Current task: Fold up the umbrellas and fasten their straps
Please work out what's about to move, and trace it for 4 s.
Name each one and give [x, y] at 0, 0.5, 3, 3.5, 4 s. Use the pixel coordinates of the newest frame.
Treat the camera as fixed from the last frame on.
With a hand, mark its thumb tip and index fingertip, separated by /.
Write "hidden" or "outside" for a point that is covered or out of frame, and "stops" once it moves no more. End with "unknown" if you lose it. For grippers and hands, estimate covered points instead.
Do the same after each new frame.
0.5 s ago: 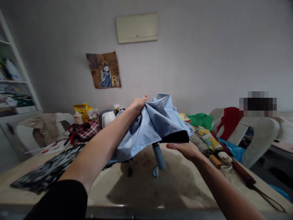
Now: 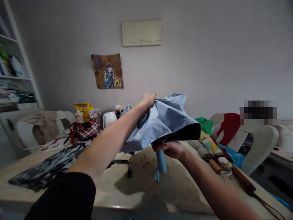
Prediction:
light blue folding umbrella: [160, 122] hidden hidden [155, 136] [129, 126]
left hand: [156, 95]/[155, 100] [135, 85]/[133, 83] [165, 143]/[161, 138] [162, 151]/[160, 151] [143, 135]/[141, 138]

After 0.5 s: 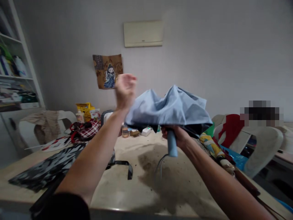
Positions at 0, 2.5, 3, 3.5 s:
light blue folding umbrella: hidden hidden [156, 137] [129, 126]
left hand: [135, 85]/[133, 84] [165, 144]/[161, 139] [163, 152]/[160, 152] [143, 135]/[141, 139]

